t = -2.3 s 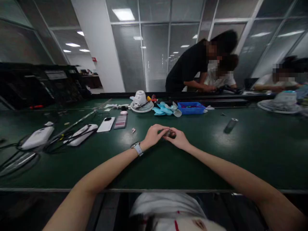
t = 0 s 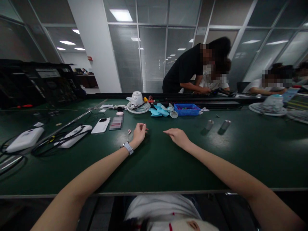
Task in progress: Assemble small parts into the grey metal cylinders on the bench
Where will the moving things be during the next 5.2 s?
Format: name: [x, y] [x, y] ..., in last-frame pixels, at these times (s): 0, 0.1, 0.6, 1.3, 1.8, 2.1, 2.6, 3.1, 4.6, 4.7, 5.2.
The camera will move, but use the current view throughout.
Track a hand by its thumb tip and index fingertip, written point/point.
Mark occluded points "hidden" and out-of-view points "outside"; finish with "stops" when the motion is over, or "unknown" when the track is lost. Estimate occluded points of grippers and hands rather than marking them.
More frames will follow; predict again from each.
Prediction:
grey metal cylinder: [209, 125] [209, 125] hidden hidden [212, 124] [211, 124] [172, 129] [165, 135] [217, 127] stops
tiny dark metal part: [164, 132] [186, 117] hidden hidden hidden hidden hidden hidden [155, 137] hidden hidden
left hand: [145, 124]/[144, 126] [145, 125]/[145, 126] [147, 125]/[145, 126] [147, 125]/[145, 126] [147, 125]/[145, 126] [147, 125]/[145, 126] [158, 129]/[158, 125] [162, 128]/[161, 128] [144, 123]/[144, 128] [144, 123]/[144, 128] [147, 125]/[146, 129]
right hand: [170, 133]/[163, 132] [189, 122]/[185, 119] [210, 118]/[208, 117] [211, 119]/[210, 118] [205, 124]/[211, 123] [205, 123]/[211, 123] [166, 131]/[167, 127] [159, 139]/[159, 134] [162, 141]/[159, 132] [155, 143]/[150, 137] [199, 121]/[196, 119]

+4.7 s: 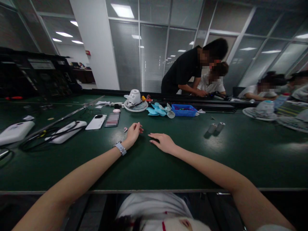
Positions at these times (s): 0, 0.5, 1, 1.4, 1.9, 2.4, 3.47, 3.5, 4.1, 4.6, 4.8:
grey metal cylinder: [212, 129] [212, 129] [212, 129] [216, 125] [214, 128] [214, 128] [160, 135] [160, 135] [159, 135] [171, 131] [198, 122]
left hand: [141, 122]/[141, 127] [144, 124]/[143, 128] [146, 125]/[143, 129] [145, 125]/[143, 129] [145, 126]/[144, 129] [145, 128]/[146, 129] [160, 131]/[162, 130] [160, 131]/[163, 130] [156, 128]/[158, 128] [152, 134]/[152, 129] [147, 127]/[147, 127]
right hand: [150, 142]/[147, 136] [195, 122]/[192, 120] [214, 122]/[214, 121] [208, 125]/[213, 123] [208, 127]/[213, 126] [208, 127]/[212, 126] [155, 139]/[156, 134] [155, 139]/[156, 135] [154, 140]/[155, 133] [166, 133]/[167, 127] [193, 123]/[196, 120]

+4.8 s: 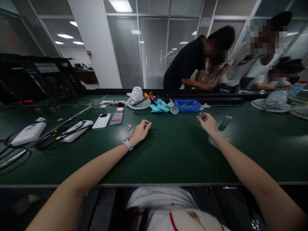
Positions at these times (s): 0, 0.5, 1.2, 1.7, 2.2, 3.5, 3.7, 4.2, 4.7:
grey metal cylinder: [203, 116] [212, 121] [212, 121] hidden hidden [214, 120] [213, 121] [175, 124] [163, 132]
tiny dark metal part: [153, 132] [153, 132] [183, 119] hidden hidden hidden hidden hidden hidden
left hand: [151, 124]/[150, 124] [147, 123]/[146, 123] [148, 124]/[147, 124] [148, 124]/[147, 124] [148, 124]/[147, 124] [149, 125]/[148, 125] [149, 125]/[148, 125] [159, 128]/[159, 123] [162, 129]/[164, 126]
right hand: [197, 118]/[201, 114] [180, 122]/[185, 112] [188, 123]/[182, 121] [212, 116]/[210, 114] [214, 115]/[211, 113] [208, 120]/[212, 119] [208, 120]/[212, 119] [171, 127]/[172, 122] [158, 137]/[158, 131]

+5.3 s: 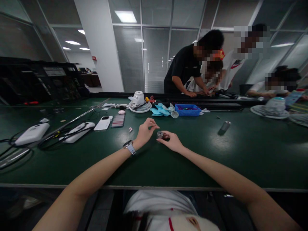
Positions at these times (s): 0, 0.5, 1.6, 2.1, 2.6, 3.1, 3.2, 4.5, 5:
grey metal cylinder: [162, 135] [192, 122] [212, 126] [212, 126] [212, 126] hidden hidden [204, 124] [164, 130]
left hand: [156, 127]/[155, 125] [154, 132]/[153, 128] [148, 126]/[146, 127] [148, 126]/[147, 127] [149, 127]/[148, 128] [146, 130]/[148, 127] [138, 127]/[141, 126] unknown
right hand: [158, 140]/[158, 133] [186, 124]/[189, 120] [155, 139]/[148, 140] [216, 119]/[213, 117] [216, 121]/[211, 118] [215, 121]/[213, 119] [214, 121]/[213, 120] [198, 122]/[202, 121] [160, 133]/[161, 127]

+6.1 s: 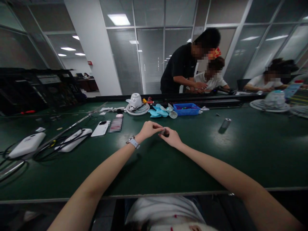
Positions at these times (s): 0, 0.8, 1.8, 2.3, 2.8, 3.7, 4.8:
grey metal cylinder: [165, 132] [163, 133] [194, 127] [210, 124] [210, 124] [214, 122] [211, 122]
left hand: [163, 129]/[163, 129] [151, 133]/[148, 130] [137, 123]/[140, 127] [142, 125]/[142, 129] [143, 126]/[143, 130] [141, 125]/[142, 129] [144, 126]/[146, 128]
right hand: [159, 135]/[161, 131] [159, 135]/[160, 131] [193, 121]/[200, 112] [154, 140]/[150, 139] [215, 117]/[215, 110] [210, 122]/[214, 117] [204, 121]/[209, 120]

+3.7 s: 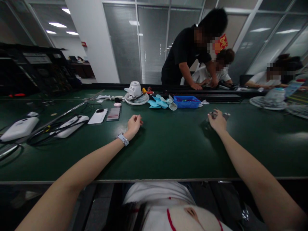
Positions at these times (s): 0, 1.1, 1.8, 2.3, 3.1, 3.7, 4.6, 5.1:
grey metal cylinder: [214, 116] [210, 115] [159, 129] [161, 129] [215, 117] [212, 118] stops
left hand: [140, 115]/[140, 119] [144, 115]/[145, 118] [159, 124]/[160, 122] [154, 129]/[154, 123] [136, 111]/[139, 118] [138, 112]/[140, 120] stops
right hand: [209, 115]/[214, 111] [204, 115]/[208, 114] [155, 134]/[155, 129] [156, 134]/[156, 127] [210, 117]/[219, 115] [157, 135]/[152, 135] [214, 112]/[215, 112] [216, 112]/[216, 112]

